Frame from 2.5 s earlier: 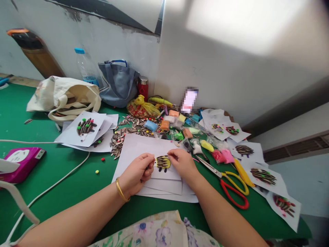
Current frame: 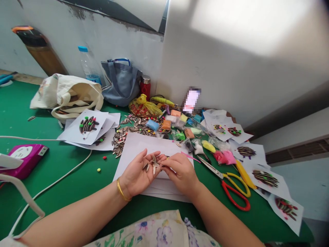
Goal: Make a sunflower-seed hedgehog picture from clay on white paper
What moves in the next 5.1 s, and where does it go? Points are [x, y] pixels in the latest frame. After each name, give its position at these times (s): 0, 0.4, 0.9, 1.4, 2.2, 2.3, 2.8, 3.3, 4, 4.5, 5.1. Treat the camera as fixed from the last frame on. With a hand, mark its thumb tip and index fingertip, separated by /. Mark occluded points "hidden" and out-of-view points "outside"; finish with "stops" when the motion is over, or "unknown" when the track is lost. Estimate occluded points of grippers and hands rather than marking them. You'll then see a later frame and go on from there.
handful of sunflower seeds: [152, 165] [145, 161] [145, 161] [145, 161] [146, 161] [145, 161] [146, 161] [146, 162] [152, 171] [155, 173] [151, 168]
left hand: [149, 150]/[158, 152] [146, 148]/[150, 150] [146, 148]/[151, 150] [147, 149]/[151, 151] [146, 148]/[151, 151] [146, 149]/[151, 151] [147, 149]/[152, 152] [147, 149]/[152, 152] [151, 151]/[164, 157] [160, 159]/[165, 162] [163, 162]/[161, 167]
right hand: [165, 167]/[160, 165] [177, 157]/[173, 157] [173, 159]/[169, 160] [170, 158]/[168, 159] [172, 159]/[169, 159] [172, 159]/[168, 158] [172, 159]/[168, 159] [171, 159]/[167, 160] [157, 174]/[152, 168] [170, 163]/[168, 163] [173, 163]/[170, 164]

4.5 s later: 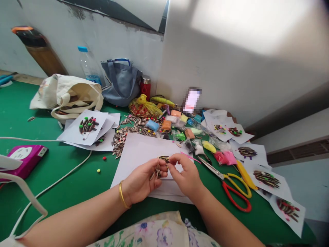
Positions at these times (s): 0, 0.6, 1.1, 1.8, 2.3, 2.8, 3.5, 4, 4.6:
handful of sunflower seeds: [155, 174] [151, 169] [147, 166] [147, 166] [147, 166] [153, 166] [156, 170] [151, 165] [150, 165]
striped sunflower seed: hidden hidden hidden hidden hidden [168, 163] [170, 159] stops
left hand: [160, 160]/[165, 163] [163, 163]/[161, 168] [155, 155]/[155, 159] [155, 155]/[155, 159] [155, 154]/[155, 158] [148, 148]/[158, 153] [155, 153]/[163, 161] [151, 151]/[156, 157] [151, 151]/[155, 157]
right hand: [170, 164]/[168, 164] [173, 164]/[170, 165] [175, 162]/[174, 165] [172, 161]/[171, 163] [171, 161]/[170, 163] [171, 165]/[168, 164] [175, 160]/[173, 160] stops

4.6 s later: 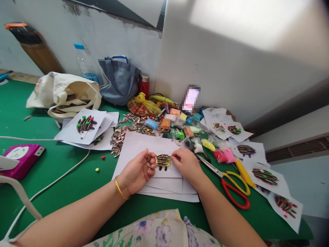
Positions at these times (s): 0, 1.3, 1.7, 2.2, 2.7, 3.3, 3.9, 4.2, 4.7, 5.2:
left hand: [149, 150]/[154, 156] [148, 149]/[152, 155] [148, 149]/[152, 154] [148, 150]/[151, 155] [148, 150]/[151, 155] [148, 150]/[152, 155] [148, 150]/[151, 155] [147, 149]/[151, 154] [142, 145]/[155, 148] [144, 147]/[160, 150]
right hand: [173, 157]/[172, 159] [173, 158]/[169, 158] [173, 158]/[168, 158] [172, 158]/[167, 158] [172, 159]/[168, 158] [171, 158]/[167, 159] [173, 158]/[168, 159] [172, 160]/[167, 159] [162, 169]/[157, 166] [161, 169]/[159, 172]

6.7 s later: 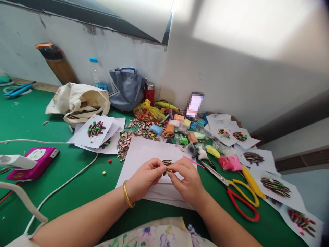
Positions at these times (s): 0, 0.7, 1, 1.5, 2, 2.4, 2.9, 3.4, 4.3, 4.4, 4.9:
handful of sunflower seeds: hidden hidden hidden hidden hidden hidden hidden hidden [142, 149] [140, 140] hidden
striped sunflower seed: [168, 170] [169, 170] [180, 166] [174, 168] [174, 167] [174, 167] [172, 167] [172, 167] hidden hidden hidden
left hand: [168, 166]/[163, 170] [169, 166]/[165, 172] [159, 156]/[160, 162] [156, 155]/[157, 159] [156, 155]/[156, 160] [157, 155]/[157, 160] [156, 155]/[156, 160] [156, 155]/[156, 159] [146, 144]/[145, 139] [143, 132]/[142, 129] [141, 114]/[140, 117]
right hand: [171, 172]/[166, 169] [174, 170]/[171, 169] [184, 166]/[185, 170] [178, 168]/[178, 172] [176, 168]/[176, 170] [176, 169]/[177, 169] [176, 169]/[174, 170] [176, 169]/[173, 170] [181, 164]/[177, 166] [182, 163]/[177, 165] [183, 162]/[178, 162]

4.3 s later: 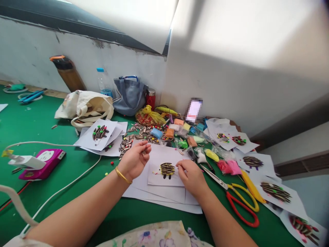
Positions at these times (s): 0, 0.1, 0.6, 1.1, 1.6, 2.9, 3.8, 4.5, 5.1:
handful of sunflower seeds: [143, 152] [142, 142] hidden hidden hidden [131, 151] [133, 152] [136, 155] [136, 156]
left hand: [147, 146]/[146, 141] [144, 135]/[144, 133] [142, 118]/[142, 121] [144, 129]/[143, 129] [139, 119]/[139, 118] [135, 138]/[133, 141] [138, 141]/[136, 143] [142, 144]/[140, 145] [142, 145]/[141, 145]
right hand: [181, 166]/[177, 168] [181, 166]/[177, 168] [182, 164]/[178, 165] [182, 164]/[177, 165] [182, 164]/[177, 165] [190, 154]/[185, 151] [185, 153]/[181, 152] stops

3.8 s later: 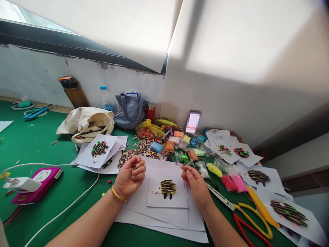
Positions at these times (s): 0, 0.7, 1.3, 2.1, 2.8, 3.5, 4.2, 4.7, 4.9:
handful of sunflower seeds: [133, 171] [136, 174] [136, 174] [136, 176] [143, 179] [158, 218] hidden hidden hidden
striped sunflower seed: hidden hidden hidden hidden hidden hidden [172, 195] [173, 188] [173, 185]
left hand: [138, 158]/[136, 161] [142, 161]/[140, 162] [142, 162]/[141, 163] [142, 163]/[140, 164] [140, 162]/[154, 160] [164, 184]/[173, 197] [171, 194]/[166, 202] [153, 162]/[149, 170] [146, 145]/[145, 151]
right hand: [187, 171]/[182, 168] [184, 171]/[180, 169] [186, 171]/[181, 170] [186, 173]/[182, 172] [184, 175]/[180, 173] [165, 209]/[160, 208] [176, 196]/[174, 199] [178, 189]/[174, 189] [179, 186]/[175, 187]

